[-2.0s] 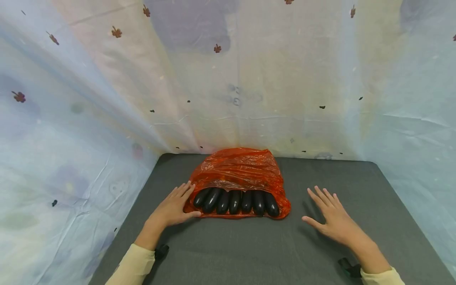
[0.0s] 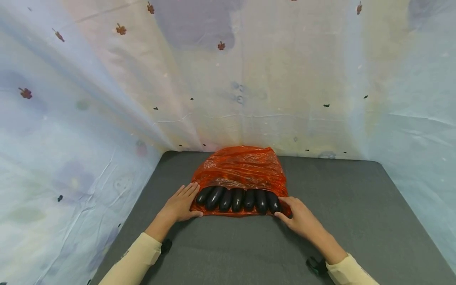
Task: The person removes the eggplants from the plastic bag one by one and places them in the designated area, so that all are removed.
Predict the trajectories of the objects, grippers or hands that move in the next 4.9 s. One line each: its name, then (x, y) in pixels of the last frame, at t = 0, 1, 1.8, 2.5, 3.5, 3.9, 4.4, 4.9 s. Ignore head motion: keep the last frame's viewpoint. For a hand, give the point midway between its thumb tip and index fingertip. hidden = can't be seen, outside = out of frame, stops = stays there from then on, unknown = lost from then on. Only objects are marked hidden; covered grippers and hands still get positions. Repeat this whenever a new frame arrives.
dark purple eggplant: (273, 201) (273, 201) (277, 203) (282, 204) (292, 208) (295, 207) (301, 202) (304, 200)
right hand: (274, 207) (273, 206) (276, 206) (281, 209) (296, 218) (301, 216) (307, 213) (308, 210)

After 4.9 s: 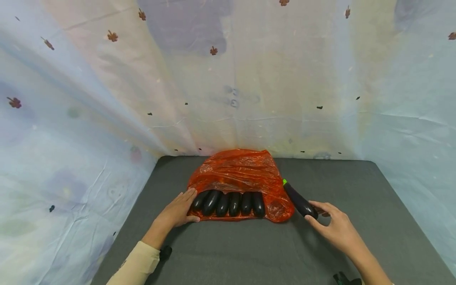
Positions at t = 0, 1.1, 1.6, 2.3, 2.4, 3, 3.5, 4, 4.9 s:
right hand: (305, 212) (302, 208) (300, 213) (300, 214) (300, 214) (304, 212) (299, 210) (286, 208) (267, 205)

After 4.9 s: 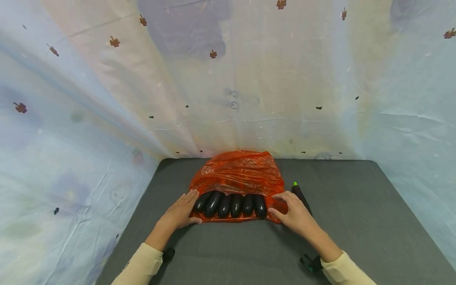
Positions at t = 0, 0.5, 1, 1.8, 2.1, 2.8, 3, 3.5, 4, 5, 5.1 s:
dark purple eggplant: (260, 205) (260, 205) (260, 205) (260, 205) (261, 205) (264, 207) (265, 207) (270, 208) (275, 211) stops
right hand: (269, 205) (265, 207) (260, 208) (259, 210) (260, 212) (264, 211) (266, 212) (271, 215) (276, 219) (286, 222) (287, 221)

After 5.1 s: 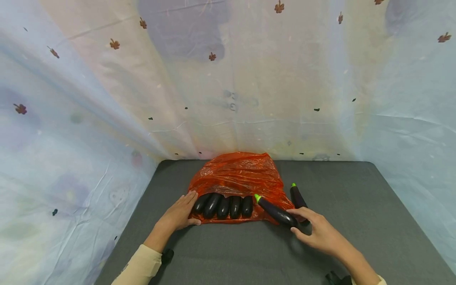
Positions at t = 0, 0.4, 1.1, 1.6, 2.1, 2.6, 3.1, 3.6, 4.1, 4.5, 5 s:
dark purple eggplant: (276, 212) (280, 209) (292, 202) (301, 197) (308, 198) (313, 201) stops
right hand: (286, 222) (290, 219) (301, 212) (308, 207) (313, 207) (317, 210) stops

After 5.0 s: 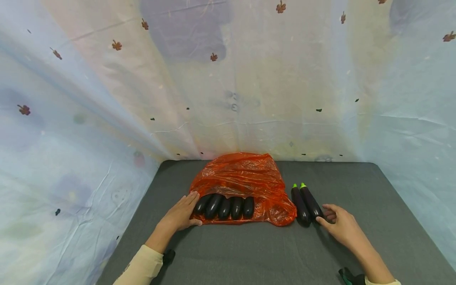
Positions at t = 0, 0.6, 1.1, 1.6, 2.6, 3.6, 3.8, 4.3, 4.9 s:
right hand: (318, 213) (313, 209) (298, 207) (283, 208) (259, 207) (247, 207) stops

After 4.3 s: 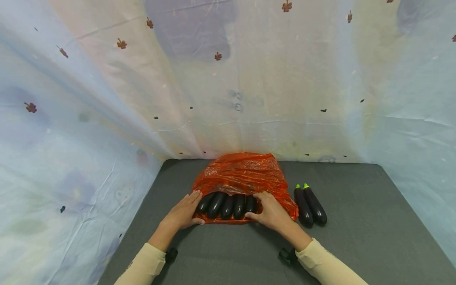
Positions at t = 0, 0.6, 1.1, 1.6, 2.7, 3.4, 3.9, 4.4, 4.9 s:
dark purple eggplant: (251, 205) (251, 205) (253, 206) (255, 208) (268, 209) (278, 212) (283, 214) (292, 214) (301, 209)
right hand: (247, 207) (246, 207) (250, 210) (254, 213) (271, 213) (282, 215) (291, 218) (301, 217) (312, 213)

